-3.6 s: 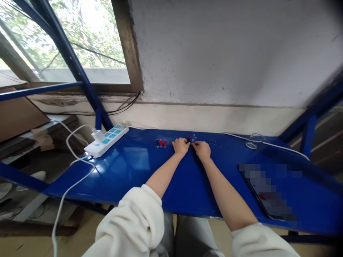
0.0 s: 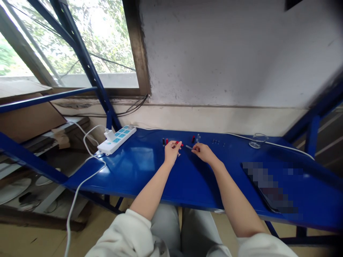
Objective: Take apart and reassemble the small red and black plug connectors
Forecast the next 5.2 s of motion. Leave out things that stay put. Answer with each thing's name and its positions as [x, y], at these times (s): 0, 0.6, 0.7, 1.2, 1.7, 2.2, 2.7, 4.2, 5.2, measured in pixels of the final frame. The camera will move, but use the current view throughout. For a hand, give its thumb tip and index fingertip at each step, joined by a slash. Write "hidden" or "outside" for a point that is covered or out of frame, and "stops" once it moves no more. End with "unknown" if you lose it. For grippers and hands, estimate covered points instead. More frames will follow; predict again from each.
red connector sleeve: [181, 145] [192, 144] stops
red connector sleeve: [167, 141] [167, 141] [167, 141] [167, 141] [172, 141] [177, 140] [184, 139] [178, 136] [193, 147]
clear connector body: [189, 148] [199, 146] stops
clear connector body: [167, 145] [167, 145] [167, 145] [167, 145] hidden hidden hidden [196, 132] [202, 150]
left hand: [182, 142]/[179, 144] [194, 146]/[193, 145] [194, 144]/[193, 144] [195, 146]/[192, 145] [174, 149]/[170, 138] [169, 146]/[166, 137] [182, 137]/[183, 137] [181, 137]/[179, 137] [194, 149]/[193, 149]
right hand: [193, 151]/[193, 151] [200, 147]/[200, 147] [200, 147]/[200, 148] [199, 147]/[200, 148] [199, 153]/[202, 152] [193, 150]/[196, 153] [194, 136]/[192, 144] [197, 137]/[197, 137] [204, 152]/[204, 152]

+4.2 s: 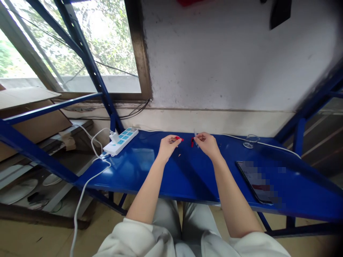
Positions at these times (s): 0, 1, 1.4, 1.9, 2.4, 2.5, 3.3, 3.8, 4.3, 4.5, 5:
red connector sleeve: [179, 138] [192, 147] stops
black connector sleeve: [165, 143] [165, 143] [165, 143] [165, 143] [170, 143] [171, 143] [182, 143] [182, 142] [179, 146] [176, 144] [176, 140]
clear connector body: [195, 134] [201, 150] [199, 150] [199, 150] hidden hidden hidden hidden hidden hidden hidden
clear connector body: [165, 146] [165, 146] [165, 146] [165, 146] hidden hidden hidden hidden [183, 146] [183, 143] [181, 141]
left hand: [181, 139]/[180, 139] [193, 149]/[192, 149] [193, 150]/[192, 150] [191, 148]/[188, 144] [167, 139]/[167, 134] [166, 142]/[167, 139] [178, 139]/[180, 139] [177, 139]/[178, 145] [176, 139]/[172, 149] [173, 139]/[172, 147] [177, 141]/[175, 139]
right hand: [196, 139]/[196, 139] [202, 152]/[202, 152] [199, 152]/[200, 152] [199, 152]/[200, 152] [199, 143]/[200, 143] [196, 143]/[196, 143] [188, 136]/[187, 146] [187, 136]/[185, 145] [183, 139]/[184, 147] [185, 139]/[188, 147] [184, 138]/[185, 140]

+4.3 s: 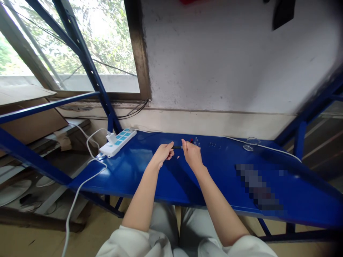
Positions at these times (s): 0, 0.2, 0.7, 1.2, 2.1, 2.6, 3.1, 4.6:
black connector sleeve: [177, 148] [175, 145] [175, 142] [171, 145] [191, 154] [183, 149] [174, 143] [180, 154]
clear connector body: [182, 148] [181, 146] [180, 143] [189, 137] [200, 158] [199, 158] [192, 143] [184, 154]
left hand: [175, 142]/[170, 152] [172, 141]/[170, 150] [175, 143]/[173, 141] [175, 147]/[174, 144] [193, 157]/[191, 157] [192, 158]/[195, 152] [177, 143]/[176, 141] [179, 154]/[179, 152]
right hand: [182, 142]/[183, 150] [184, 141]/[187, 149] [183, 141]/[183, 142] [189, 141]/[189, 141] [200, 158]/[202, 161] [200, 158]/[202, 161] [195, 148]/[193, 145] [184, 157]/[183, 148]

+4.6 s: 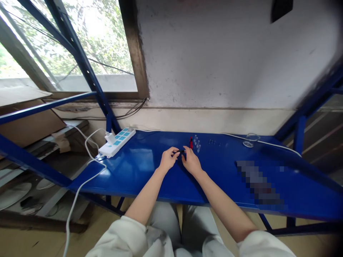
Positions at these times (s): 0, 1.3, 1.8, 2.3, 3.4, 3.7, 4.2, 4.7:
black connector sleeve: [180, 152] [160, 146] [162, 145] hidden [162, 145] stops
clear connector body: [183, 152] hidden hidden hidden [162, 149] stops
left hand: [179, 152]/[179, 151] [162, 147]/[162, 147] [163, 148]/[162, 150] [172, 146]/[170, 141] [186, 149]/[186, 148] [187, 149]/[187, 148] [185, 147]/[185, 146] [188, 149]/[188, 148]
right hand: [184, 155]/[183, 146] [181, 157]/[178, 149] [182, 156]/[179, 150] [204, 143]/[204, 137] [198, 150]/[199, 151] [195, 151]/[194, 150] [195, 151]/[192, 148] [195, 151]/[192, 147]

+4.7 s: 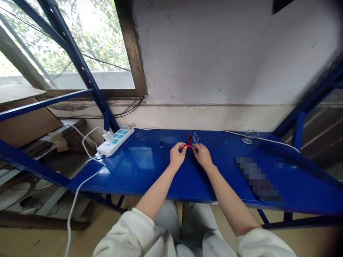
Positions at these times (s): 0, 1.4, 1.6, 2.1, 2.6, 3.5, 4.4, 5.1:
red connector sleeve: [190, 141] [190, 141] [190, 141] [190, 141] [189, 142] [187, 143] [187, 146] [176, 143]
red connector sleeve: [189, 146] [166, 143] stops
clear connector body: [197, 143] [197, 143] [197, 143] [197, 143] [197, 144] [191, 145] [190, 147] [175, 146]
clear connector body: [192, 147] hidden hidden hidden [166, 146] stops
left hand: [187, 147]/[187, 146] [146, 141]/[148, 142] [146, 141]/[149, 143] [171, 145]/[174, 142] [188, 145]/[191, 138] [185, 145]/[184, 144] [186, 146]/[187, 143] [158, 138]/[161, 139]
right hand: [194, 148]/[191, 145] [165, 146]/[166, 147] [165, 146]/[166, 147] [193, 138]/[191, 138] [197, 146]/[199, 143] [192, 148]/[192, 149] [189, 147]/[190, 148] [175, 146]/[176, 147]

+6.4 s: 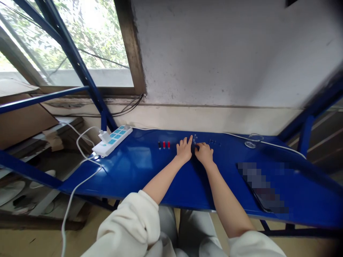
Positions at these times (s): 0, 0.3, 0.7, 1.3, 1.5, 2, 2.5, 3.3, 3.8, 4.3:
black connector sleeve: [186, 144] [185, 145] [183, 147] [179, 146] [179, 146] [177, 144] [175, 143] [182, 143] stops
clear connector body: hidden hidden hidden hidden hidden [187, 139] [186, 140] [186, 143] [184, 144] [182, 148]
left hand: [189, 149]/[192, 137] [189, 144]/[192, 142] [185, 147]/[185, 145] [181, 146]/[179, 145] [181, 146]/[179, 145] [179, 145]/[177, 144] [176, 144]/[176, 143] [181, 145]/[180, 140] [178, 144]/[177, 140] [172, 142]/[172, 138]
right hand: [197, 148]/[196, 145] [195, 149]/[194, 145] [192, 148]/[192, 144] [191, 148]/[192, 143] [190, 149]/[192, 144] [194, 141]/[193, 139] [193, 140]/[193, 141] [190, 141]/[189, 141] [186, 144]/[186, 143] [182, 149]/[184, 150]

